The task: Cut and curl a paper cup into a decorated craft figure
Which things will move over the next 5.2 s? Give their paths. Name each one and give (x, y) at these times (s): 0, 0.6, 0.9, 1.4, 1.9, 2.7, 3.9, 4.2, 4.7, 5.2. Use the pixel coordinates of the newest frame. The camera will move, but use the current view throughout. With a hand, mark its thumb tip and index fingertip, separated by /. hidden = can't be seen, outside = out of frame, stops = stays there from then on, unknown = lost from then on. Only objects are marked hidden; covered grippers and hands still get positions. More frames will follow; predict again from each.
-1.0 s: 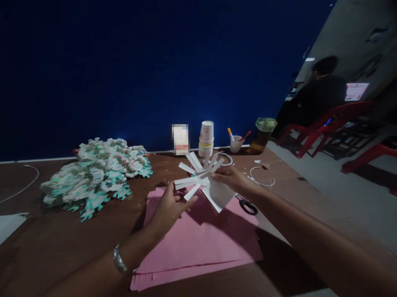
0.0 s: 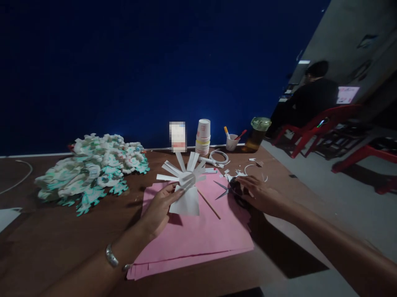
white paper cup cut into strips: (187, 180) (185, 183) (185, 183) (183, 182) (192, 189) (197, 197) (195, 194) (196, 196) (197, 193) (198, 193)
black-handled scissors: (231, 189) (234, 184) (232, 189) (238, 187) (233, 202) (231, 210) (223, 216) (223, 217) stops
left hand: (187, 190)/(187, 184) (185, 193)/(185, 187) (184, 191)/(186, 185) (181, 190)/(183, 184) (183, 191)/(181, 190) (187, 195)/(188, 195) (184, 190)/(184, 192) stops
right hand: (243, 192)/(235, 181) (243, 185)/(236, 184) (240, 190)/(230, 186) (242, 182)/(235, 179) (235, 208)/(222, 201) (223, 222)/(221, 226) (219, 222)/(226, 227) (219, 224)/(219, 228) (216, 222)/(227, 229) (216, 224)/(229, 228)

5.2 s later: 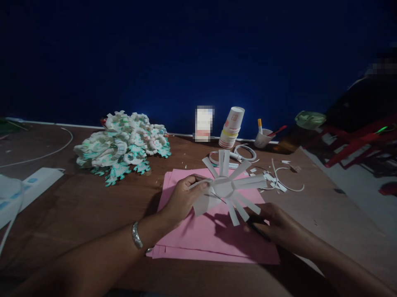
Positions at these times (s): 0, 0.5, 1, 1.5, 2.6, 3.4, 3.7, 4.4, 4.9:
black-handled scissors: (249, 219) (246, 218) (239, 217) (239, 215) (240, 217) (238, 216) (237, 216) (239, 219) (242, 220)
left hand: (211, 183)/(209, 184) (210, 183)/(209, 182) (214, 189)/(210, 182) (217, 193)/(212, 185) (218, 196)/(215, 188) (221, 198)/(217, 191) (219, 197)/(216, 189) (215, 195)/(208, 203) (214, 198)/(205, 205)
right hand: (240, 225)/(254, 232) (240, 225)/(244, 232) (232, 223)/(225, 216) (235, 226)/(235, 229) (234, 224)/(226, 211) (231, 220)/(223, 209) (228, 221)/(220, 214) (227, 219)/(219, 217) (226, 221)/(218, 218)

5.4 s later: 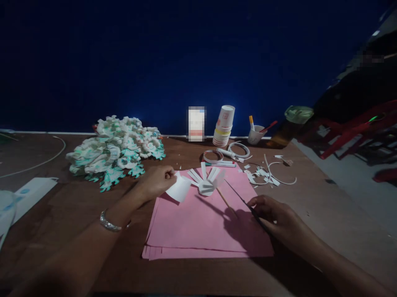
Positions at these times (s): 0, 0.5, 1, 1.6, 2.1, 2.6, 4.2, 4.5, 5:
white paper cup cut into strips: (207, 186) (206, 185) (201, 180) (209, 178) (210, 180) (188, 162) hidden (200, 173) (200, 174)
black-handled scissors: (251, 210) (253, 208) (224, 176) (245, 153) (245, 159) (216, 191) stops
wide white paper cup offcut: (179, 188) (170, 176) stops
left hand: (175, 177)/(172, 182) (199, 191)/(197, 194) (205, 196)/(197, 206) (207, 183)/(206, 188) (210, 187)/(203, 193) (194, 169)/(191, 172) unknown
right hand: (250, 215)/(248, 209) (257, 214)/(249, 207) (219, 180)/(222, 169) (242, 166)/(242, 157) (239, 173)/(240, 160) (211, 198)/(215, 193) (213, 193)/(214, 194) stops

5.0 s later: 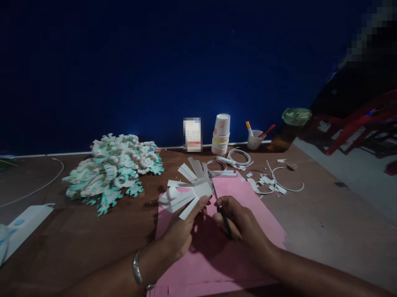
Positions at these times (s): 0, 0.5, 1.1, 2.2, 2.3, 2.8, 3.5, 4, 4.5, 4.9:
white paper cup cut into strips: (202, 189) (203, 189) (204, 189) (219, 195) (219, 196) (216, 201) (197, 184) (192, 187) (199, 193) (199, 193)
black-handled scissors: (220, 209) (220, 207) (220, 207) (237, 190) (237, 193) (235, 194) (231, 198) (218, 216) (221, 217) (221, 217)
left hand: (206, 198)/(207, 203) (208, 198)/(208, 203) (208, 197)/(208, 201) (215, 206)/(215, 211) (214, 208)/(213, 212) (202, 203)/(201, 206) (193, 189)/(193, 190) (188, 189)/(188, 185) (196, 189)/(194, 190) (195, 191)/(194, 188)
right hand: (216, 214)/(218, 210) (216, 214)/(219, 210) (215, 214)/(218, 210) (223, 197)/(229, 190) (223, 196)/(229, 190) (221, 200)/(225, 193) (221, 205)/(225, 196) (224, 228)/(212, 219) stops

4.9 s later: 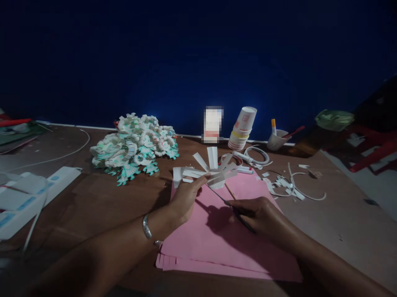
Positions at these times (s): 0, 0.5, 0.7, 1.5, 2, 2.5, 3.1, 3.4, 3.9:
white paper cup cut into strips: (215, 179) (215, 180) (215, 179) (216, 180) (215, 180) (220, 193) (219, 191) (222, 184) (220, 183)
black-handled scissors: (231, 207) (232, 207) (232, 207) (231, 207) (250, 212) (263, 201) (278, 190) stops
thin wooden stick: (231, 193) (231, 193) (231, 193) (231, 193) (231, 193) (231, 193) (232, 186) (233, 183) (234, 180)
left hand: (209, 177)/(209, 175) (210, 177)/(209, 176) (209, 178)/(210, 176) (210, 177)/(209, 177) (211, 177)/(208, 183) (215, 189)/(208, 180) (199, 195)/(205, 185) (208, 195)/(209, 199) (217, 205)/(218, 205)
right hand: (233, 216)/(221, 207) (231, 216)/(220, 203) (231, 217)/(220, 204) (229, 216)/(219, 204) (260, 220)/(247, 207) unknown

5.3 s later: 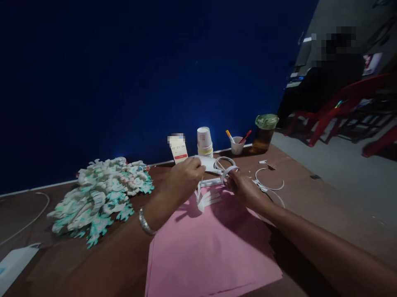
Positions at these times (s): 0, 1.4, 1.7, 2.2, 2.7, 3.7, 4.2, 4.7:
white paper cup cut into strips: (209, 198) (199, 209) (199, 206) (199, 204) (197, 204) (199, 203) (199, 203) (204, 203)
thin wooden stick: hidden (204, 223) (202, 228) (203, 233) (216, 229) (216, 228) (218, 217) (229, 228)
wide white paper cup offcut: (208, 164) (209, 179) stops
left hand: (198, 172)/(201, 173) (199, 246)/(203, 240) (197, 243)/(201, 244) (201, 237)/(199, 240) (199, 238)/(198, 240) (195, 237)/(197, 240) (195, 232)/(196, 244) (199, 234)/(202, 235)
right hand: (229, 181)/(225, 182) (214, 234)/(206, 221) (218, 236)/(207, 229) (213, 234)/(207, 232) (189, 156)/(180, 149) (188, 152)/(181, 147) (208, 241)/(203, 234) (208, 234)/(205, 235)

